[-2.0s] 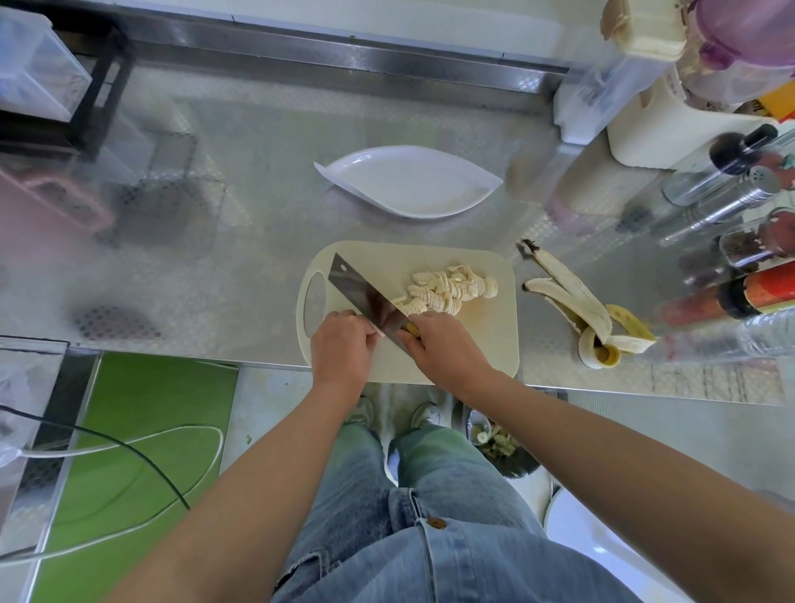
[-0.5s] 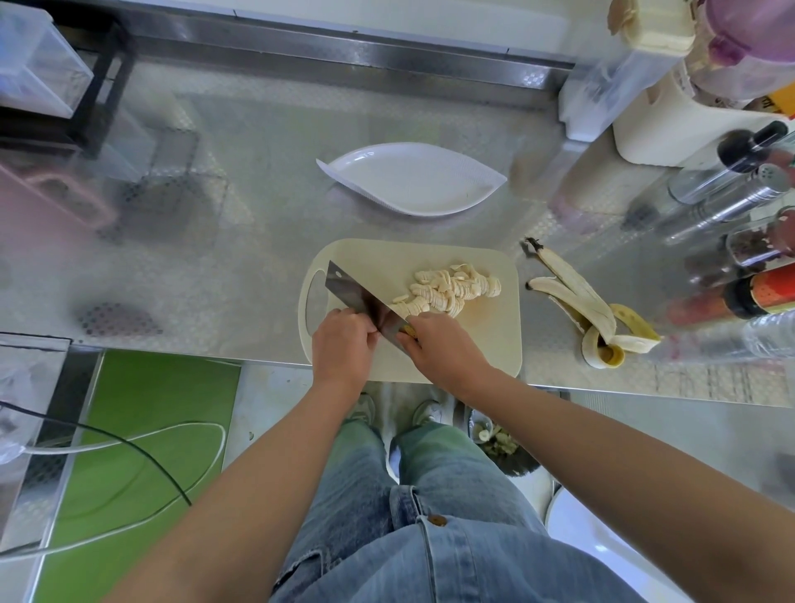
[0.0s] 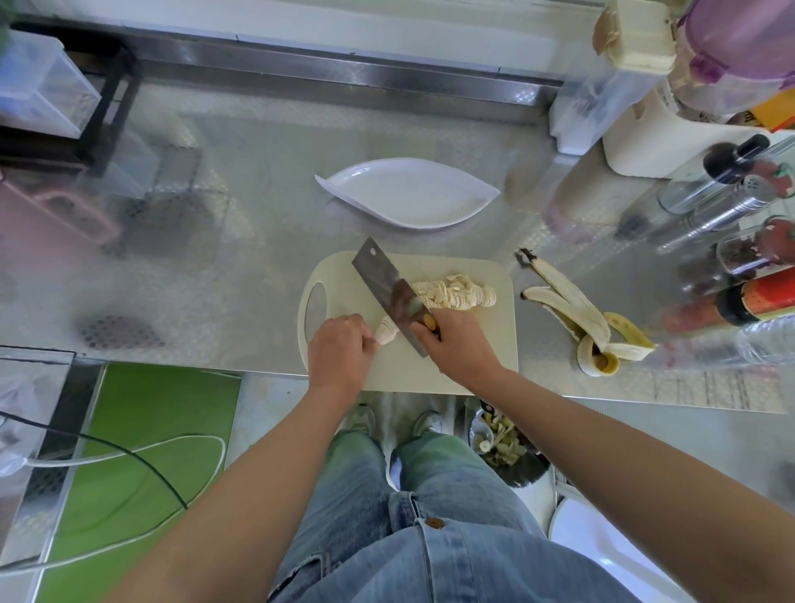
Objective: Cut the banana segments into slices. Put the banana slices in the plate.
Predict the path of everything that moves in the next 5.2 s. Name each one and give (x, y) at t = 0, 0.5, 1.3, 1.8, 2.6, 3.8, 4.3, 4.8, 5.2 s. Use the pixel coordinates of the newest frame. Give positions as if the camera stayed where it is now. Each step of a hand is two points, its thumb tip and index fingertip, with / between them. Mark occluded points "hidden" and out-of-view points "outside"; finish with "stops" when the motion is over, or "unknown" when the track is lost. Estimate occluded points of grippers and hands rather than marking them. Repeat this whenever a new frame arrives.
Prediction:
cleaver with black handle: (395, 292) (404, 288) (402, 275) (392, 290) (377, 288) (350, 192) (358, 201) (352, 198) (352, 197)
small bunch of banana slices: hidden hidden hidden (387, 285) (374, 286) (350, 199) (348, 199) (345, 198) (350, 187)
left hand: (372, 335)/(367, 334) (372, 326)/(369, 327) (369, 336)/(361, 337) (367, 264)/(393, 296) (353, 286)/(375, 286) (318, 177)/(343, 181) (323, 176)/(347, 195) (323, 178)/(350, 187) (319, 176)/(350, 183)
right hand: (417, 322)/(437, 341) (428, 322)/(445, 336) (433, 313)/(447, 325) (430, 311)/(427, 309) (411, 312)/(396, 285) (361, 189)/(341, 184) (389, 188)/(378, 179) (368, 190)/(353, 179) (359, 182)/(339, 171)

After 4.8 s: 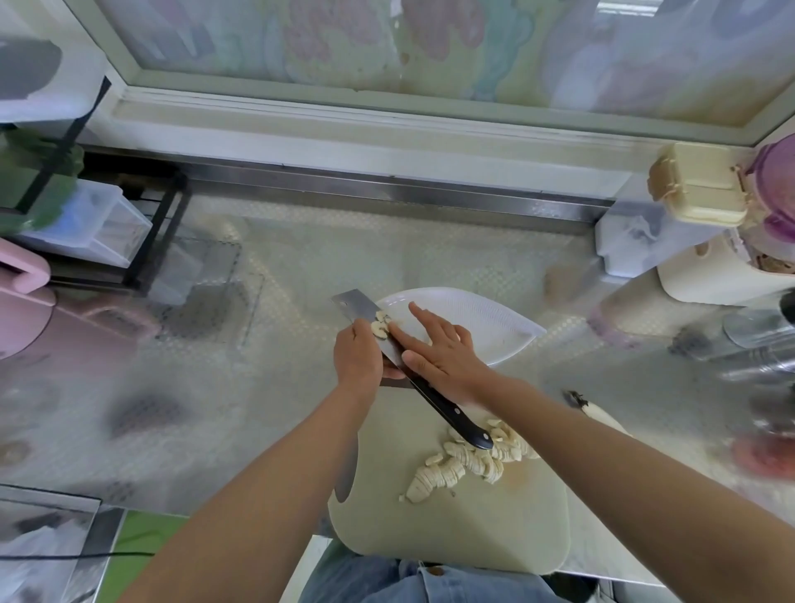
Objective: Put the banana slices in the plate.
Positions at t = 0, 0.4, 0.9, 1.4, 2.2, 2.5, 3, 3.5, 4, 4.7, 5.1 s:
cleaver with black handle: (389, 346) (389, 346) (396, 350) (390, 351) (390, 344) (392, 345) (450, 365) (593, 469) (570, 468) (557, 486) (563, 474)
small bunch of banana slices: (380, 326) (386, 322) (397, 320) stops
left hand: (360, 326)/(387, 333) (356, 324)/(388, 330) (361, 326)/(387, 341) (355, 332)/(383, 345) (354, 327)/(378, 335) (356, 326)/(382, 339) (423, 351)/(445, 377) (489, 471)/(481, 440) (494, 465)/(483, 426) (495, 462)/(481, 433) (476, 450)/(468, 418)
right hand: (407, 349)/(390, 321) (399, 349)/(377, 322) (406, 339)/(399, 323) (411, 337)/(403, 324) (409, 340)/(398, 335) (408, 367)/(403, 333) (479, 407)/(473, 398) (618, 491)/(636, 524) (592, 486)/(600, 501) (583, 501)/(590, 518) (586, 487)/(606, 514)

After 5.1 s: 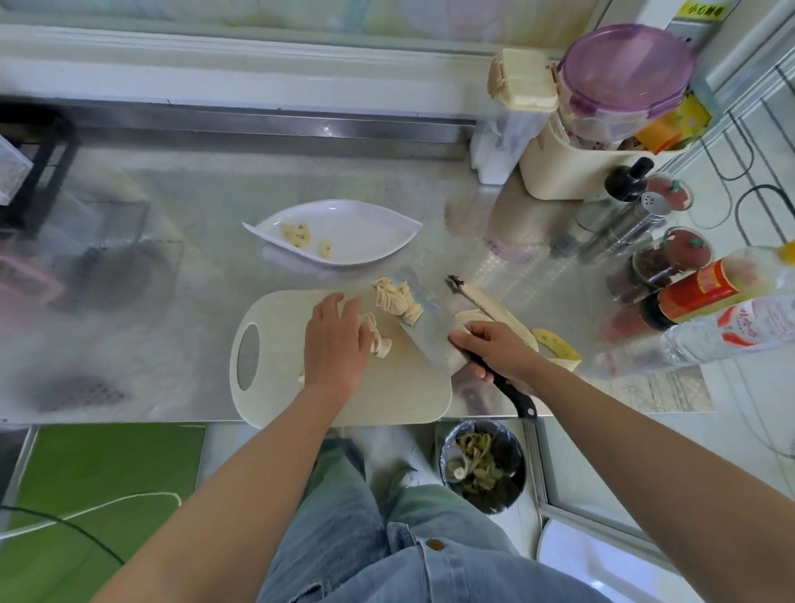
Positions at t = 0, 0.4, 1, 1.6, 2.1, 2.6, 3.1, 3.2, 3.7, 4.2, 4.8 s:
cleaver with black handle: (432, 326) (370, 261) (350, 246) (372, 245) (380, 243) (409, 303) (405, 333) (404, 334) (399, 343) (399, 346) (406, 304)
bunch of banana slices: (397, 300) (337, 243) (320, 235) (306, 240) stops
bunch of banana slices: (375, 338) (375, 338) (375, 338) (375, 338) (375, 338) (375, 338) (375, 338) (375, 338) (362, 337) (361, 338) (365, 290)
left hand: (361, 321)/(355, 299) (300, 266)/(302, 244) (333, 254)/(338, 232) (324, 242)/(321, 223) (323, 246)/(319, 231) (345, 324)/(332, 311) (371, 379)/(343, 349) (376, 378)/(347, 349) (373, 374)/(347, 342) (365, 370)/(346, 344) (356, 319)/(346, 287)
right hand: (450, 332)/(468, 350) (386, 267)/(403, 280) (361, 250)/(379, 261) (394, 253)/(400, 262) (402, 254)/(410, 269) (437, 310)/(461, 319) (427, 340)/(452, 349) (425, 341)/(446, 352) (417, 348)/(433, 359) (415, 350)/(429, 363) (421, 307)/(437, 323)

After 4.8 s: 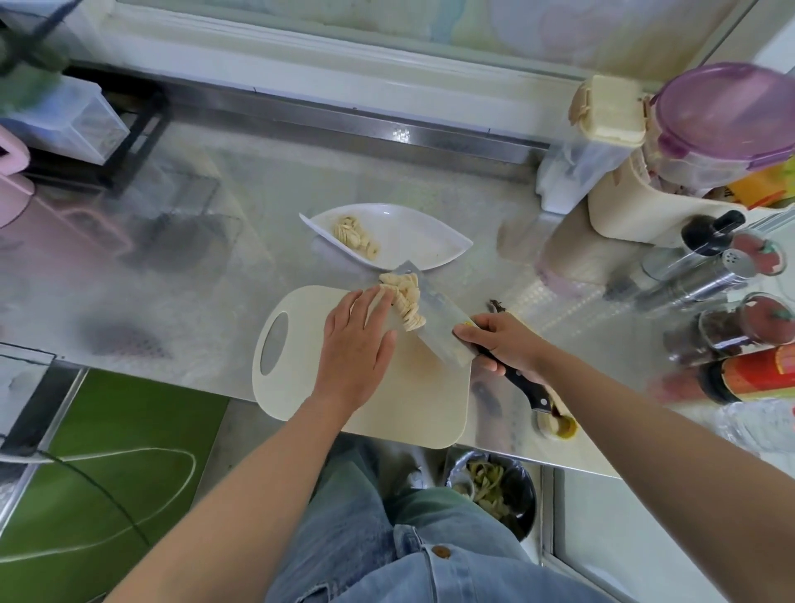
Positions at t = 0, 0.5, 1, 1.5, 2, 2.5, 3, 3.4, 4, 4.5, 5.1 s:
cleaver with black handle: (441, 322) (426, 260) (434, 261) (451, 267) (441, 259) (436, 248) (437, 257) (418, 337) (401, 361) (391, 365) (394, 365)
bunch of banana slices: (402, 300) (390, 242) (394, 245) (403, 242) (395, 234) (375, 236) stops
left hand: (388, 328)/(384, 294) (389, 282)/(404, 259) (394, 263)/(406, 250) (391, 263)/(397, 241) (402, 249)/(406, 229) (380, 229)/(376, 223) (361, 256)/(362, 242) (334, 353)/(334, 337) (330, 408)/(298, 370) (343, 406)/(317, 374) (351, 394)/(323, 361)
right hand: (455, 328)/(469, 347) (440, 263)/(458, 279) (446, 266)/(465, 277) (465, 271)/(485, 281) (453, 263)/(472, 272) (452, 254)/(469, 264) (458, 269)/(474, 283) (443, 345)/(467, 357) (423, 371)/(441, 384) (415, 373)/(439, 373) (413, 373)/(431, 376)

